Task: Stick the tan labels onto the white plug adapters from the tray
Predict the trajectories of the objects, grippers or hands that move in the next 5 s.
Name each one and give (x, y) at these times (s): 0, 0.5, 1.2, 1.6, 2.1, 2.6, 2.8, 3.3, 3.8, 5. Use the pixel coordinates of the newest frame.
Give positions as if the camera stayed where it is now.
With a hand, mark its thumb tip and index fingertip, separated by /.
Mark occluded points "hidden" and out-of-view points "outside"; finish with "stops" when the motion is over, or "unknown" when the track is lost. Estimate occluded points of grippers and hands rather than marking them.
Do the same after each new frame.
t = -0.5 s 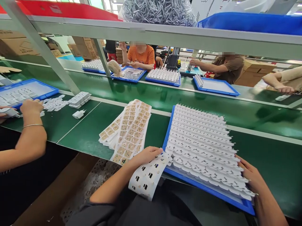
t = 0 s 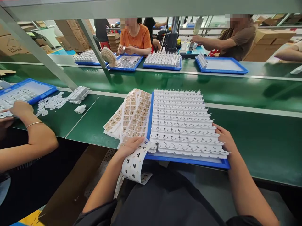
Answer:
white sheet of tan labels: (135, 163) (142, 135) (145, 108) (178, 123) (176, 129) (198, 108) (193, 99) (187, 129) (186, 130) (189, 130)
left hand: (146, 137)/(147, 143) (143, 117)/(141, 116) (125, 73)/(126, 66) (143, 121)/(141, 119) (149, 129)/(149, 130) (159, 141)/(163, 142) (153, 131)/(155, 129) (142, 121)/(145, 116) (153, 129)/(150, 128) (149, 116)/(149, 121)
right hand: (212, 128)/(210, 126) (191, 150)/(187, 134) (162, 148)/(160, 146) (209, 127)/(200, 126) (207, 131)/(199, 126) (222, 99)/(216, 93) (207, 113)/(201, 104) (189, 127)/(174, 122) (186, 127)/(174, 122) (150, 120)/(150, 121)

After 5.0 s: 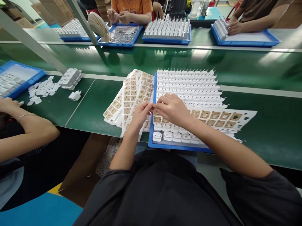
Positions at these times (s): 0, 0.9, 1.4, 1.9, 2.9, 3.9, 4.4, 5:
tan label: hidden hidden hidden hidden (160, 112) (160, 113) (167, 112) (162, 123)
left hand: (154, 103)/(154, 109) (157, 105)/(154, 111) (157, 105)/(154, 112) (157, 105)/(156, 113) (157, 112)/(158, 115) (158, 114)/(157, 116) (163, 123)/(165, 113) (159, 131)/(161, 121)
right hand: (155, 107)/(155, 108) (157, 110)/(157, 112) (156, 109)/(155, 110) (159, 110)/(159, 112) (161, 106)/(161, 108) (163, 110)/(165, 112) (170, 116)/(168, 116) (170, 123)/(169, 124)

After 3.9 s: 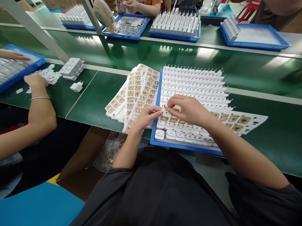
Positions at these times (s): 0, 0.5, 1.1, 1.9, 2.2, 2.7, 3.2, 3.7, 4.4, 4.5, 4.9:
white plug adapter: (159, 134) (160, 134) (161, 133) (156, 131) (167, 135) stops
tan label: (166, 110) (176, 110) (169, 121) (174, 151) (178, 147) (182, 138) (177, 137) (178, 137) (175, 136) stops
left hand: (163, 112)/(162, 113) (169, 122)/(172, 111) (164, 129)/(168, 119) (157, 134)/(150, 126) (169, 141)/(166, 129) (171, 144)/(173, 129) (171, 142)/(175, 129) stops
right hand: (169, 108)/(171, 111) (178, 114)/(177, 115) (177, 122)/(176, 123) (181, 147)/(181, 148) (184, 143)/(185, 144) (187, 136)/(188, 136) (183, 134)/(185, 134) (182, 133)/(185, 133) (180, 134)/(183, 134) (179, 133)/(182, 133) (177, 132)/(181, 132)

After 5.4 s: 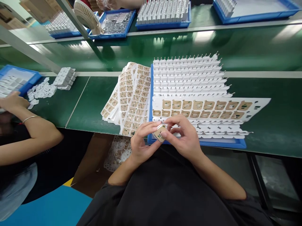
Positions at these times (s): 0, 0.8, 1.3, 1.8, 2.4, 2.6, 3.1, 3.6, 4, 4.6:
white plug adapter: (159, 132) (163, 134) (145, 136) (95, 153) (102, 154) (112, 154) (120, 158) (120, 161) stops
tan label: (160, 134) (166, 137) (152, 137) (120, 148) (124, 152) (126, 155) (131, 155) (132, 158) (132, 161) (134, 159)
left hand: (162, 139)/(157, 129) (165, 138)/(163, 140) (155, 140)/(147, 135) (125, 147)/(113, 149) (128, 151)/(121, 156) (131, 151)/(125, 157) (136, 153)/(124, 156) (139, 155)/(127, 157) (139, 156)/(131, 158) (138, 156)/(132, 157)
right hand: (160, 134)/(163, 123) (167, 132)/(166, 131) (155, 132)/(152, 133) (118, 147)/(118, 142) (124, 152)/(122, 149) (131, 151)/(127, 155) (139, 157)/(134, 162) (138, 150)/(134, 151) (137, 154)/(135, 154) (139, 152)/(135, 153)

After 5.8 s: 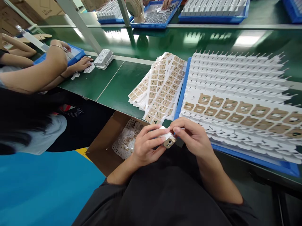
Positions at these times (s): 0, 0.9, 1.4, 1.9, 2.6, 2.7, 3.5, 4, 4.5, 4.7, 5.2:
white sheet of tan labels: (242, 114) (242, 114) (242, 114) (242, 114) (253, 118) (254, 117) (252, 112) (257, 115) stops
white plug adapter: (167, 137) (121, 124) (100, 81) (102, 79) (102, 79) (102, 79) (102, 79) (102, 79) hidden hidden hidden
white plug adapter: hidden hidden hidden (187, 117) (187, 117) (187, 117) (187, 117) (187, 124) (193, 131) (194, 130) (190, 129)
tan label: hidden hidden hidden hidden (190, 107) (190, 107) (227, 127) (213, 147) (200, 140) (203, 138) (196, 141)
left hand: (167, 142)/(165, 140) (127, 128)/(120, 119) (105, 83)/(99, 80) (129, 85)/(126, 80) (188, 106)/(185, 108) (188, 105)/(185, 108) (188, 128)/(195, 115) (191, 131)/(183, 119) (190, 140)/(189, 120) (189, 138)/(193, 123) (189, 139)/(193, 120)
right hand: (175, 130)/(171, 133) (133, 139)/(133, 138) (142, 142)/(139, 143) (199, 126)/(191, 121) (190, 104)/(189, 106) (190, 104)/(188, 105) (228, 132)/(231, 131) (221, 146)/(226, 147) (208, 137)/(212, 138) (209, 134)/(213, 135) (202, 134)/(205, 135)

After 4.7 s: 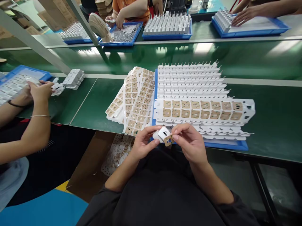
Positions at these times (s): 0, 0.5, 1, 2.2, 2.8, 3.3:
white plug adapter: (162, 134) (160, 134) (161, 134) (158, 134) (157, 136) (155, 137)
tan label: (168, 140) (164, 144) (165, 134) (161, 134) (160, 139) (158, 140)
left hand: (160, 142)/(161, 128) (162, 142)/(161, 125) (161, 141)/(158, 129) (161, 142)/(154, 131) (160, 143)/(153, 144) (158, 145)/(149, 151)
right hand: (172, 135)/(175, 135) (167, 137)/(170, 136) (170, 130)/(172, 130) (163, 131)/(167, 130) (160, 132)/(158, 130) (161, 133)/(158, 132)

